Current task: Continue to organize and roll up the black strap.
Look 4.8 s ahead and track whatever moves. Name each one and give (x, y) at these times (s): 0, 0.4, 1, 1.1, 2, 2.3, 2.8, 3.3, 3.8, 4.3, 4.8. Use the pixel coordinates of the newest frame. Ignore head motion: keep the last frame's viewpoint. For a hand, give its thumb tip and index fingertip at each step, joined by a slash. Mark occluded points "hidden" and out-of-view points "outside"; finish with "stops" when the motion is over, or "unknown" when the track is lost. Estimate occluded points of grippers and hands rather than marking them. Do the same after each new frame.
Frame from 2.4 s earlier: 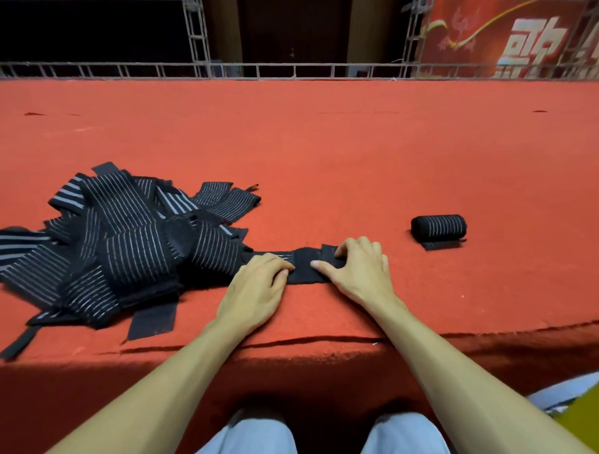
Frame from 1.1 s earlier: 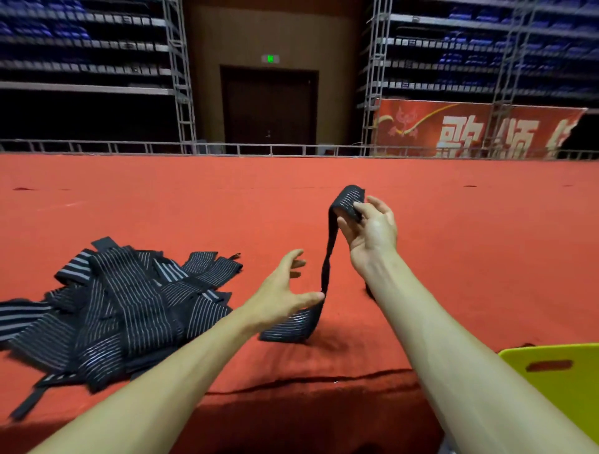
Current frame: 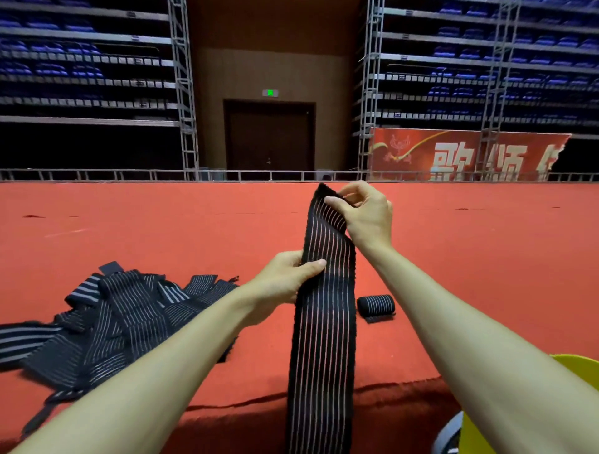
black strap with thin white stripes: (324, 328) (323, 337) (312, 351) (298, 350) stops
black strap with thin white stripes: (208, 333) (208, 333) (208, 333) (208, 333) (210, 332) (222, 337) (216, 341) (177, 348) (193, 346) stops
left hand: (324, 261)/(333, 266) (318, 319)/(328, 322) (307, 337)/(294, 323) (301, 335)/(294, 321) (187, 332)/(190, 318) (191, 335)/(193, 318) (181, 363)/(183, 343) (166, 355)/(163, 354) (169, 358)/(176, 355) (173, 358)/(184, 353) (171, 367)/(176, 343)
right hand: (325, 194)/(335, 195) (326, 270)/(322, 262) (309, 309)/(316, 296) (307, 302)/(318, 289) (231, 332)/(229, 319) (254, 331)/(246, 326) (251, 335)/(248, 339) (178, 344)/(195, 329) (207, 349)/(223, 342) (199, 343)/(223, 317) (196, 333)/(208, 340)

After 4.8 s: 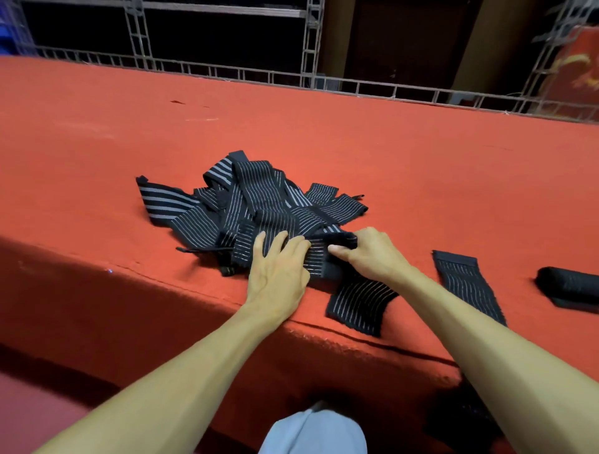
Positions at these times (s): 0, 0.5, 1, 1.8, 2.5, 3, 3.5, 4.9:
black strap with thin white stripes: (477, 300) (477, 300) (477, 300) (477, 300) (477, 300) (477, 300) (477, 300) (483, 345)
black strap with thin white stripes: (323, 256) (373, 251) (384, 280) (414, 291) (476, 192) (438, 286) (405, 312) (368, 360)
left hand: (297, 272)/(304, 249) (282, 269)/(305, 228) (315, 255)/(315, 239) (310, 266)/(309, 260) (540, 160)/(555, 63) (512, 153)/(520, 173) (421, 253)/(429, 262) (471, 295)/(457, 290)
right hand: (329, 246)/(340, 257) (414, 238)/(429, 254) (376, 253)/(375, 232) (381, 242)/(390, 247) outside outside (473, 217)/(465, 210) (479, 259)/(479, 255)

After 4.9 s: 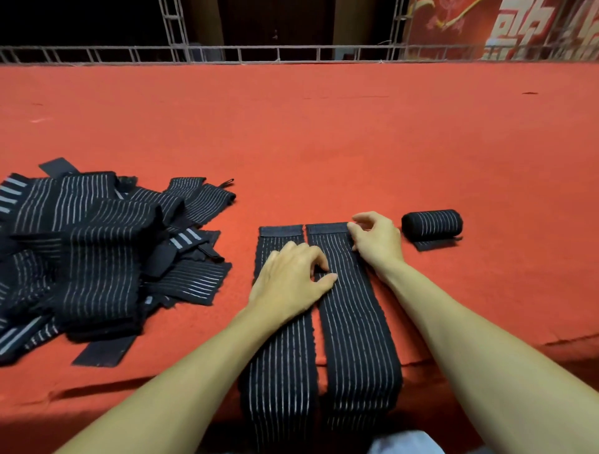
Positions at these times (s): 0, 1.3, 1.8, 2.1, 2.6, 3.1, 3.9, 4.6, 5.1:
black strap with thin white stripes: (356, 323) (272, 392) (271, 357) (279, 318) (286, 306) (287, 309) (247, 373) (283, 355) (330, 424)
black strap with thin white stripes: (284, 342) (284, 342) (284, 342) hidden hidden hidden (300, 293) (307, 307) (338, 303)
left hand: (339, 270)/(327, 268) (287, 260)/(297, 249) (265, 256)/(270, 252) (261, 227)/(267, 227) (263, 223)/(268, 224) (265, 227)/(268, 225) (271, 178)/(297, 186) (290, 231)/(308, 241) (298, 233)/(324, 243)
right hand: (350, 223)/(350, 218) (304, 185)/(307, 179) (291, 267)/(295, 259) (288, 230)/(290, 227) (290, 224)/(291, 224) (290, 230)/(290, 226) (302, 152)/(305, 158) (303, 197)/(296, 215) (304, 171)/(302, 189)

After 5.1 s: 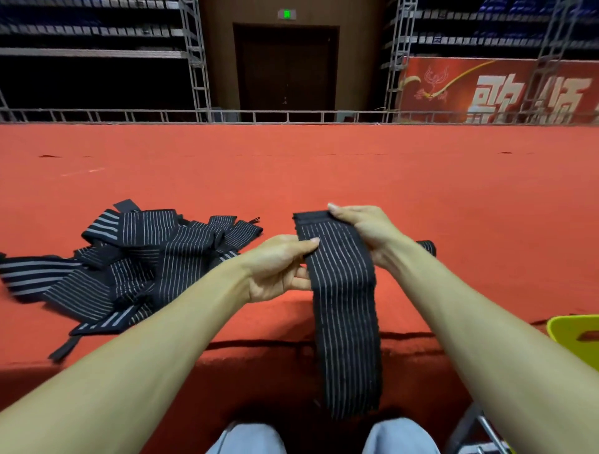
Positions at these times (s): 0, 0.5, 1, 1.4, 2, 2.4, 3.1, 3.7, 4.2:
black strap with thin white stripes: (344, 304) (323, 317) (324, 327) (324, 328) (323, 322) (324, 325) (322, 317) (323, 313) (324, 312)
black strap with thin white stripes: (344, 309) (322, 315) (324, 318) (324, 319) (324, 314) (325, 316) (321, 309) (324, 305) (324, 304)
left hand: (322, 240)/(337, 248) (301, 246)/(305, 241) (299, 268)/(308, 258) (308, 265)/(311, 260) (302, 273)/(307, 262) (315, 272)/(312, 260) (303, 274)/(307, 259) (305, 272)/(308, 260) (312, 268)/(309, 258)
right hand: (324, 207)/(323, 218) (323, 238)/(321, 241) (322, 266)/(321, 264) (324, 271)/(323, 263) (323, 262)/(320, 262) (322, 269)/(323, 263) (323, 265)/(318, 266) (324, 266)/(323, 257) (323, 268)/(324, 260)

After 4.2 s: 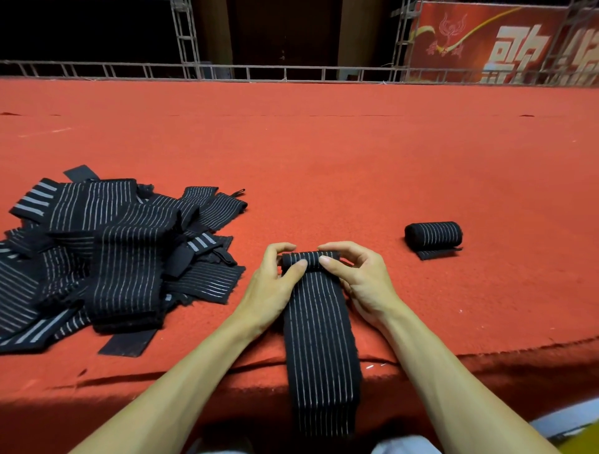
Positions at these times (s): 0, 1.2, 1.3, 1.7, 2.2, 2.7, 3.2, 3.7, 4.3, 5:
black strap with thin white stripes: (318, 318) (315, 317) (315, 317) (314, 317) (315, 303) (306, 293) (312, 281) (308, 275) (306, 264) (387, 262)
black strap with thin white stripes: (318, 318) (315, 317) (315, 317) (314, 317) (315, 303) (306, 293) (312, 281) (308, 275) (306, 264) (387, 262)
left hand: (304, 260)/(300, 246) (304, 253)/(299, 244) (304, 260)/(300, 249) (297, 279)/(305, 260) (304, 257)/(299, 243) (298, 279)/(300, 257) (303, 254)/(296, 238) (294, 272)/(298, 251) (293, 260)/(288, 244) (372, 269)/(367, 244)
right hand: (319, 261)/(319, 250) (318, 272)/(320, 256) (316, 275)/(318, 255) (314, 253)/(305, 258) (316, 281)/(320, 259) (312, 252)/(307, 254) (313, 275)/(324, 252) (318, 244)/(310, 254) (313, 281)/(316, 251) (401, 269)/(402, 244)

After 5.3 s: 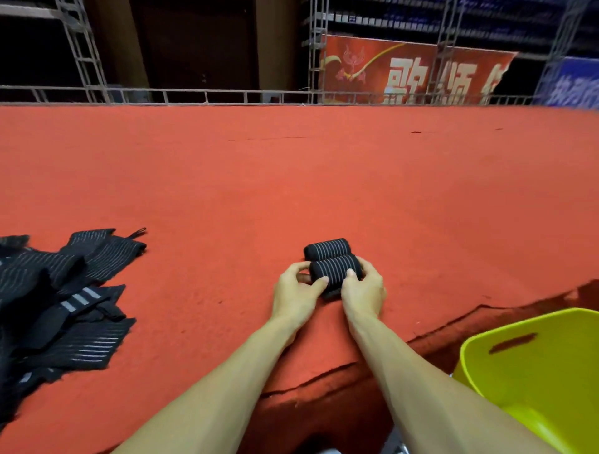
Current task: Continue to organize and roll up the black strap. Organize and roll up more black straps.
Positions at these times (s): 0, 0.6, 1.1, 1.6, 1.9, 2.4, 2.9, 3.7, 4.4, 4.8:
black strap with thin white stripes: (86, 344) (86, 344) (86, 344) (84, 345) (83, 348) (43, 332) (105, 308) (66, 341) (130, 322) (164, 329)
left hand: (325, 277)/(316, 262) (319, 278)/(306, 267) (100, 341)/(114, 317) (24, 382)/(45, 353) (22, 381)/(46, 352) (24, 387)/(30, 347) (47, 375)/(45, 334) (20, 347)/(16, 336) (22, 352)/(40, 330) (55, 365)/(54, 338)
right hand: (352, 273)/(354, 257) (355, 272)/(374, 264) (168, 306)/(177, 288) (92, 341)/(127, 305) (89, 343)/(121, 329) (109, 304)/(99, 320) (217, 267)/(194, 275) (72, 318)/(96, 300) (181, 283)/(182, 286) (212, 301)/(209, 280)

